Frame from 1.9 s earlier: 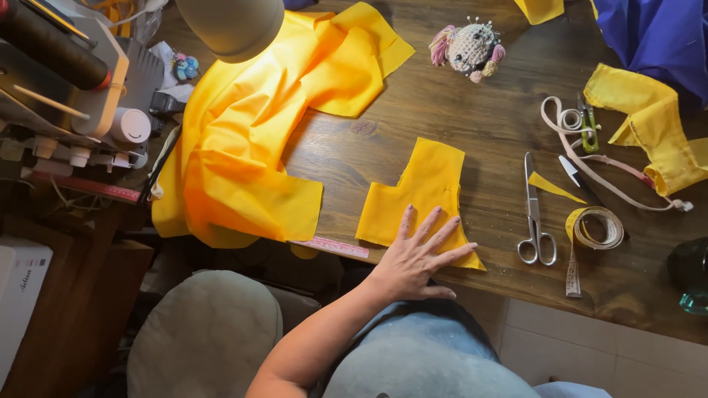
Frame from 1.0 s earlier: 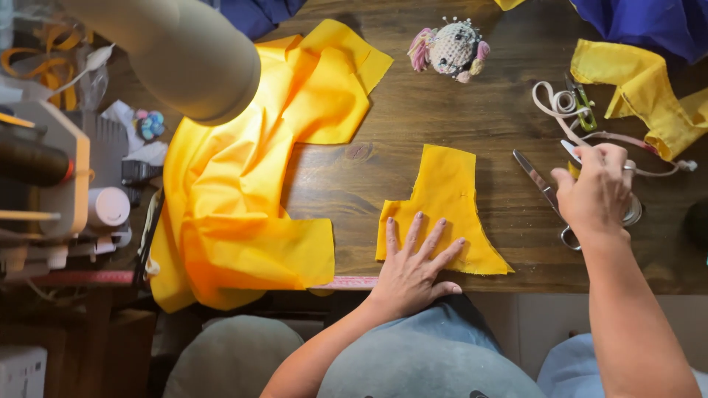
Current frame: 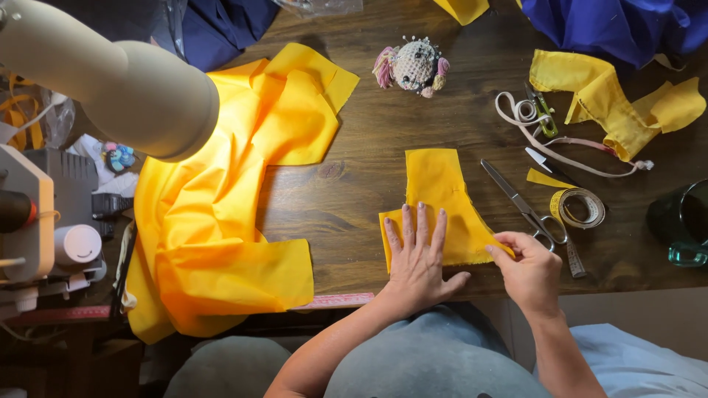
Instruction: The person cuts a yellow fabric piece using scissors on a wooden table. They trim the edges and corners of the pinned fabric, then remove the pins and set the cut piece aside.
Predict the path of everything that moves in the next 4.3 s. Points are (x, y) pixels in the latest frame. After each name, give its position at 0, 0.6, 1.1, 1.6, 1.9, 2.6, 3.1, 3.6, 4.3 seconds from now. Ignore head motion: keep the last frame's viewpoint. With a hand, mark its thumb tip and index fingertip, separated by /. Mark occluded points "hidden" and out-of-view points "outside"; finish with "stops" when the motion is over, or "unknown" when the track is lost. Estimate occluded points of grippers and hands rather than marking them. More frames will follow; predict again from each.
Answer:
bright yellow cut fabric piece: (442, 208) (457, 210) (411, 275) (398, 266) (399, 257) (369, 250) stops
pale yellow hemmed fabric template: hidden hidden (406, 243) (402, 239) (409, 235) (419, 234) (415, 228) (405, 227) (385, 227)
left hand: (467, 280)/(441, 212) (457, 293)/(460, 285) (324, 249)/(312, 229) (384, 243)/(352, 211) (421, 270)/(404, 221) (327, 209)/(306, 198) (323, 203)/(317, 203) (372, 213)/(328, 180) (465, 243)/(453, 201)
right hand: (493, 248)/(498, 236) (481, 236)/(482, 236) (424, 256)/(425, 245) (432, 248)/(438, 219) (421, 263)/(425, 209) (339, 214)/(338, 202) (329, 202)/(332, 199) (434, 46)/(444, 52) (447, 188)/(451, 184)

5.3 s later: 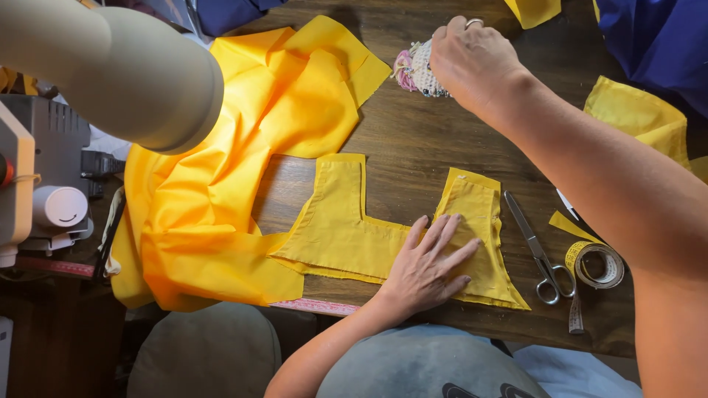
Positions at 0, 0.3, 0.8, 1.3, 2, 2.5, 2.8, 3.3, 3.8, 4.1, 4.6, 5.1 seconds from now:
pale yellow hemmed fabric template: (393, 249) (393, 252) (386, 249) (387, 250) (383, 245) (389, 246) (390, 244) (395, 257) (387, 251) (388, 253) (380, 261) (453, 245)
left hand: (468, 279)/(477, 241) (486, 279)/(492, 228) (475, 283)/(486, 239) (468, 284)/(484, 242) (470, 289)/(482, 243) (469, 286)/(489, 233) (475, 288)/(496, 230) (302, 263)/(279, 251) (287, 255)/(271, 236) (281, 256)/(273, 241) (292, 252)/(287, 250) (443, 268)/(436, 232)
right hand: (473, 64)/(457, 47) (452, 62)/(438, 58) (514, 129)/(526, 153) (485, 224)/(491, 221) (509, 210)/(512, 211) (493, 223)/(496, 220) (526, 130)/(530, 142) (464, 52)/(465, 49) unknown

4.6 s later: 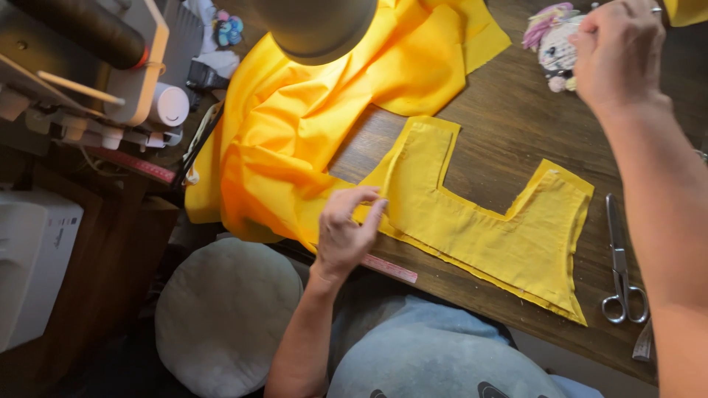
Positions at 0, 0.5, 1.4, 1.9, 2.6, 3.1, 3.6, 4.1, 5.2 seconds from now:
bright yellow cut fabric piece: (465, 269) (465, 269) (465, 269) (465, 269) (465, 269) (465, 269) (465, 269) (400, 232) (505, 255)
pale yellow hemmed fabric template: (476, 234) (568, 234) (532, 241) (542, 254) (550, 249) (556, 238) (412, 197) (357, 183) (202, 13)
left hand: (384, 204)/(379, 201) (559, 253)/(564, 213) (510, 276)/(534, 257) (480, 264)/(492, 230) (514, 237)/(536, 228) (542, 270)/(543, 250) (405, 223)/(414, 221) (355, 165)/(361, 160) (245, 59)/(224, 33)
right hand: (580, 32)/(588, 31) (601, 239)/(584, 217) (561, 306)/(564, 304) (648, 90)/(647, 99) (549, 180)/(535, 152) (564, 214)/(561, 205) (474, 242)/(451, 177) (435, 241)/(443, 221) (593, 291)/(592, 260)

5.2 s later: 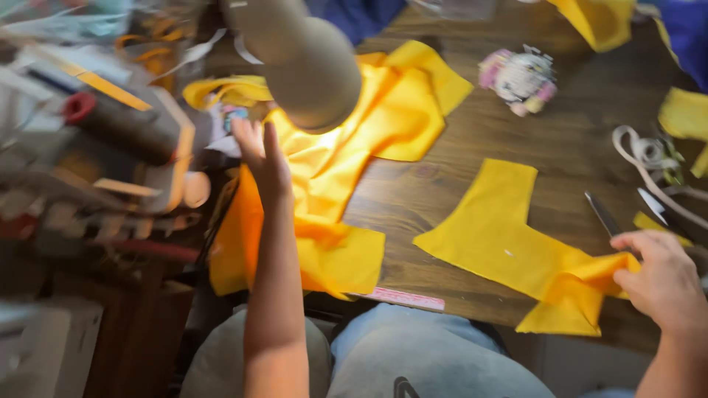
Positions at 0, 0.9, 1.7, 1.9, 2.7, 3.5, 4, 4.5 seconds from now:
bright yellow cut fabric piece: (531, 260) (543, 320) (553, 359) (598, 305) outside (556, 280) (536, 274) (534, 273)
large metal scissors: (606, 219) (606, 219) (669, 252) (681, 219) outside stops
coiled yellow measuring tape: (653, 224) (653, 224) outside outside hidden outside stops
black pen with white cap: (659, 211) (659, 211) (659, 211) (671, 196) outside stops
pale pink cord: (650, 179) (650, 179) (650, 179) (667, 169) (675, 166) stops
left hand: (269, 129)/(246, 112) (501, 358)/(518, 352) (540, 347)/(593, 364) (583, 315)/(631, 297) outside (461, 264)/(477, 234) (565, 362)/(610, 321) (545, 355)/(609, 327)
right hand: (625, 276)/(613, 246) (546, 341)/(549, 337) (634, 270)/(667, 243) (668, 236)/(682, 212) outside (564, 317)/(628, 296) (631, 260)/(649, 273) (647, 278)/(670, 272)

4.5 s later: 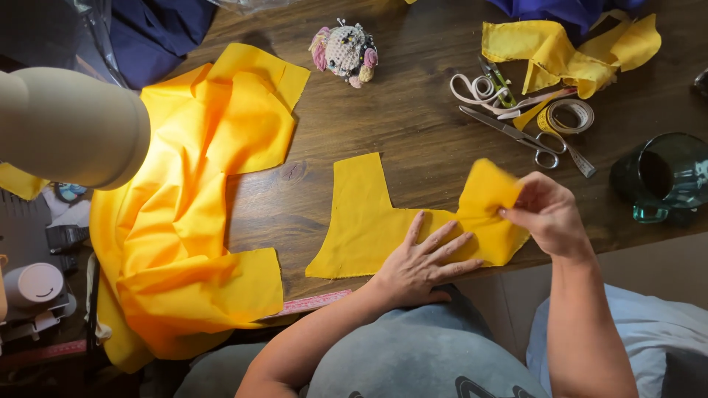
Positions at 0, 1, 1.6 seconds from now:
bright yellow cut fabric piece: (415, 234) (442, 231) (417, 237)
left hand: (448, 303)/(482, 262) (394, 261)/(372, 212) (390, 260)/(367, 210)
right hand: (497, 207)/(510, 197) (376, 308)/(374, 239) (446, 233)/(454, 165)

